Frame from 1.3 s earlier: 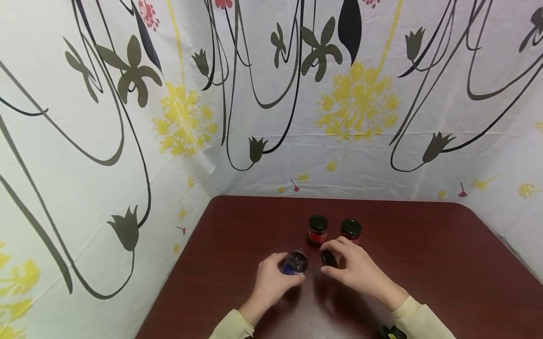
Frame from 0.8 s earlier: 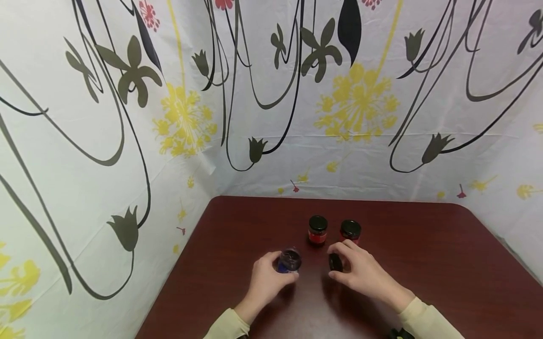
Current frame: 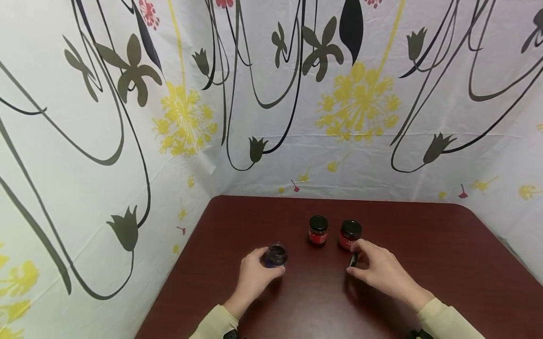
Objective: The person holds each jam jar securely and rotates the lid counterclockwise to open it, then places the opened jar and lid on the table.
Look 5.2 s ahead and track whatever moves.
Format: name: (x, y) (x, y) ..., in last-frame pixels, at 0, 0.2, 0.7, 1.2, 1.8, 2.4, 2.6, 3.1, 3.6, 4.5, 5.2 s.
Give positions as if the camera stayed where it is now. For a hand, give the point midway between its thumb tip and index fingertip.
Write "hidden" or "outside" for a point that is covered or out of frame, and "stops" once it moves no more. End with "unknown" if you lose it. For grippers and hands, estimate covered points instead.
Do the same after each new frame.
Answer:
jam jar with blue label: (274, 256) (271, 255) (263, 252) (255, 249) (249, 246) (243, 245) (242, 245) (241, 245) (240, 245) stops
black jar lid with jam-stained white inside: (354, 259) (356, 261) (362, 260) (373, 260) (388, 255) (400, 256) (401, 258) (403, 259) stops
left hand: (282, 258) (279, 257) (273, 254) (265, 251) (258, 248) (251, 246) (251, 246) (250, 246) (249, 246) (247, 245) (245, 238)
right hand: (354, 262) (358, 262) (368, 264) (380, 268) (394, 265) (400, 259) (402, 260) (404, 263) (405, 264) (405, 264) (408, 255)

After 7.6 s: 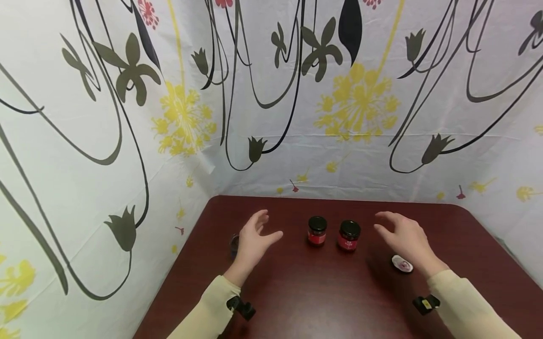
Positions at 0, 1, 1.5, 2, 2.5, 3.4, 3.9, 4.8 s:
left hand: (280, 221) (294, 225) (299, 227) (306, 229) (312, 230) (321, 232) stops
right hand: (380, 221) (359, 215) (350, 216) (341, 219) (334, 221) (327, 225) stops

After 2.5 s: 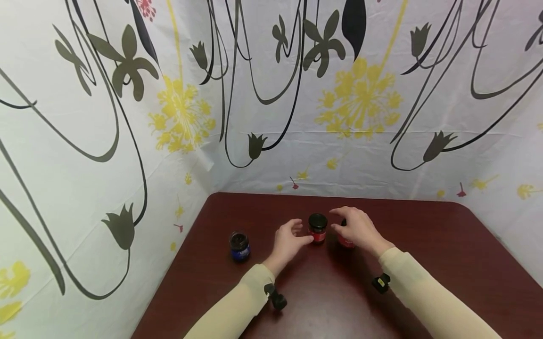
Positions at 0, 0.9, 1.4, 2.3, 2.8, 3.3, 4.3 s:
jam jar with red label: (317, 232) (315, 231) (315, 231) (312, 229) (308, 226) (306, 224) (298, 226)
black jar lid: (317, 220) (318, 221) (317, 221) (315, 219) (311, 216) (309, 215) (303, 215)
right hand: (335, 220) (328, 224) (326, 224) (324, 222) (320, 219) (318, 217) (314, 218)

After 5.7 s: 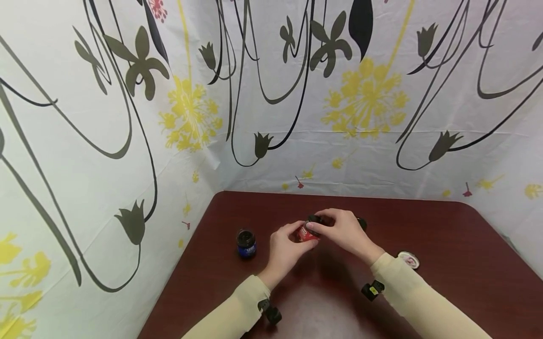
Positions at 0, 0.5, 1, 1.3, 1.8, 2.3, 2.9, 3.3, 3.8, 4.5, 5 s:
jam jar with red label: (309, 234) (310, 235) (313, 240) (313, 240) (314, 241) (316, 240) (318, 241) (316, 241) (316, 242) (310, 243) (311, 246)
black jar lid: (316, 219) (318, 220) (319, 225) (318, 225) (319, 226) (322, 224) (325, 225) (323, 225) (322, 226) (319, 229) (321, 235)
left hand: (317, 231) (320, 232) (322, 238) (320, 239) (322, 240) (326, 240) (329, 242) (328, 243) (327, 243) (322, 244) (323, 249)
right hand: (317, 221) (317, 220) (317, 226) (317, 227) (317, 227) (319, 225) (322, 225) (321, 227) (322, 228) (320, 227) (320, 233)

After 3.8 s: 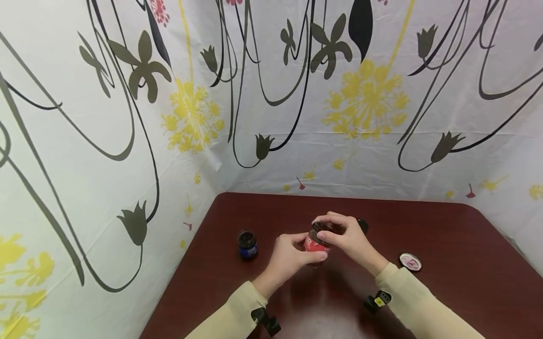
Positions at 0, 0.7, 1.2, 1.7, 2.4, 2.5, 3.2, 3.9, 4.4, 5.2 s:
jam jar with red label: (316, 243) (311, 244) (311, 247) (313, 249) (314, 251) (314, 252) stops
black jar lid: (322, 227) (319, 230) (322, 236) (322, 236) (322, 237) (323, 238) (325, 238) stops
left hand: (328, 244) (322, 245) (324, 250) (325, 251) (326, 254) (326, 254) (327, 254) stops
right hand: (322, 229) (320, 228) (320, 234) (321, 237) (321, 239) (322, 238) (324, 237) (325, 239) stops

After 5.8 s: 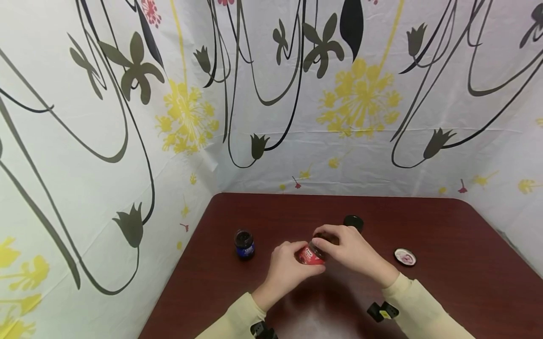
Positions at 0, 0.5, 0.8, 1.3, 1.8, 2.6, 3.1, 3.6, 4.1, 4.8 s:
jam jar with red label: (311, 253) (312, 254) (312, 252) (313, 253) (312, 254) (310, 256) (307, 256) (304, 255) (299, 253) (291, 248)
black jar lid: (322, 239) (323, 240) (324, 241) (324, 243) (324, 245) (322, 243) (321, 242) (322, 242) (326, 245) (340, 251)
left hand: (324, 256) (325, 256) (323, 254) (324, 256) (325, 258) (320, 259) (319, 259) (314, 258) (308, 256) (300, 252)
right hand: (318, 240) (318, 239) (320, 234) (324, 239) (322, 241) (317, 243) (316, 243) (318, 244) (323, 247) (338, 254)

